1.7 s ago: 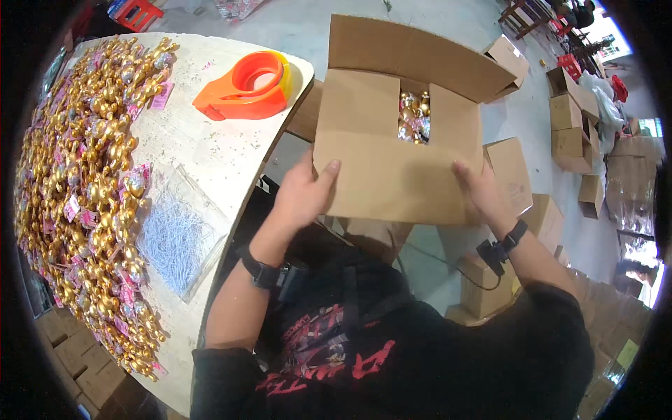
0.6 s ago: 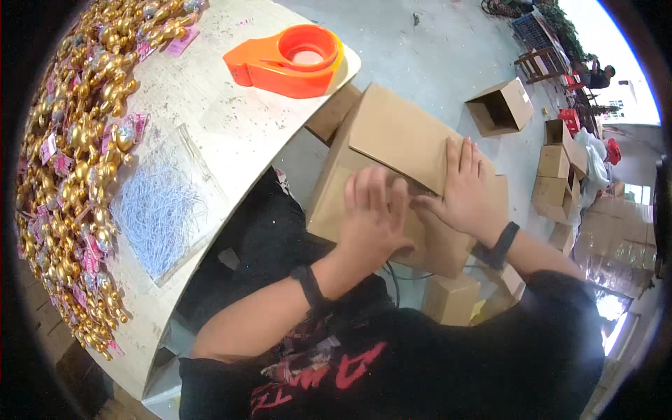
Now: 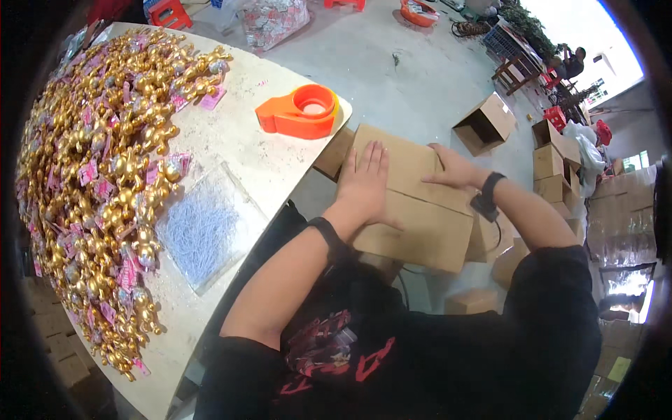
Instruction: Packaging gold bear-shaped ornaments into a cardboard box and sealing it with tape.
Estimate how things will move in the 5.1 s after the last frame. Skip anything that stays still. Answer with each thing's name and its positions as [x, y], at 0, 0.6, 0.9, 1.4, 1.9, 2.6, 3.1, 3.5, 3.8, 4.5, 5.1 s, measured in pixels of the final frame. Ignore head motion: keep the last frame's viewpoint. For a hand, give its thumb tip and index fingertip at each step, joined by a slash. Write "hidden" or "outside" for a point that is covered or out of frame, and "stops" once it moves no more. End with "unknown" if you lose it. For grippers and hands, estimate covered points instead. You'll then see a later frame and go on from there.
cardboard box of gold ornaments: [412, 199] [402, 237] [399, 231] [393, 232] [397, 229] [391, 235] [391, 235] [391, 235] [391, 235] [404, 242] [421, 240]
orange tape dispenser: [300, 113] [300, 113] [300, 113] [297, 114] [426, 195] [426, 218] [424, 218] [427, 223] [411, 217] [415, 217] [484, 294]
right hand: [424, 189]/[432, 149] [442, 256]/[449, 193] [441, 253]/[450, 179] [313, 137]/[316, 106] [455, 207]/[436, 198] [438, 231]/[430, 225] [435, 230]/[428, 228] [435, 234]/[437, 238] [415, 217]/[424, 226] [420, 218]/[428, 228] [486, 298]/[494, 303]

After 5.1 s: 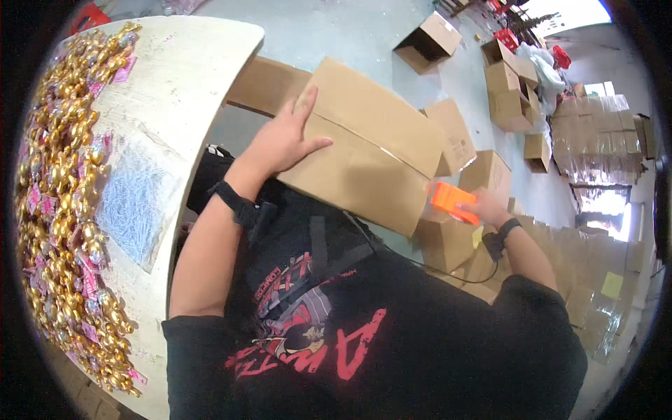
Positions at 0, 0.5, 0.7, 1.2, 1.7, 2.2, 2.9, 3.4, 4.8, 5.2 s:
cardboard box of gold ornaments: [365, 145] [356, 141] [360, 136] [350, 111] [350, 110] [350, 110] [345, 109] [328, 83] [348, 88] [348, 88]
orange tape dispenser: [455, 202] [452, 188] [449, 170] [379, 26] [390, 222] [439, 216] [385, 201] [352, 156] [443, 119] [399, 191]
left hand: [326, 141]/[312, 84] [326, 140]/[305, 85] [312, 133]/[270, 103] [354, 172]/[361, 186] [350, 201]/[358, 209] [260, 129]/[263, 137] [273, 82]/[259, 75] [299, 114]/[275, 82] [335, 128]/[334, 123] [343, 170]/[354, 175]
right hand: [457, 207]/[467, 212] [440, 180]/[449, 179] [425, 153]/[434, 149] [377, 31]/[396, 35] [407, 235]/[409, 215] [446, 222]/[447, 221] [381, 190]/[393, 185] [354, 145]/[355, 133] [460, 131]/[446, 126] [416, 199]/[419, 179]

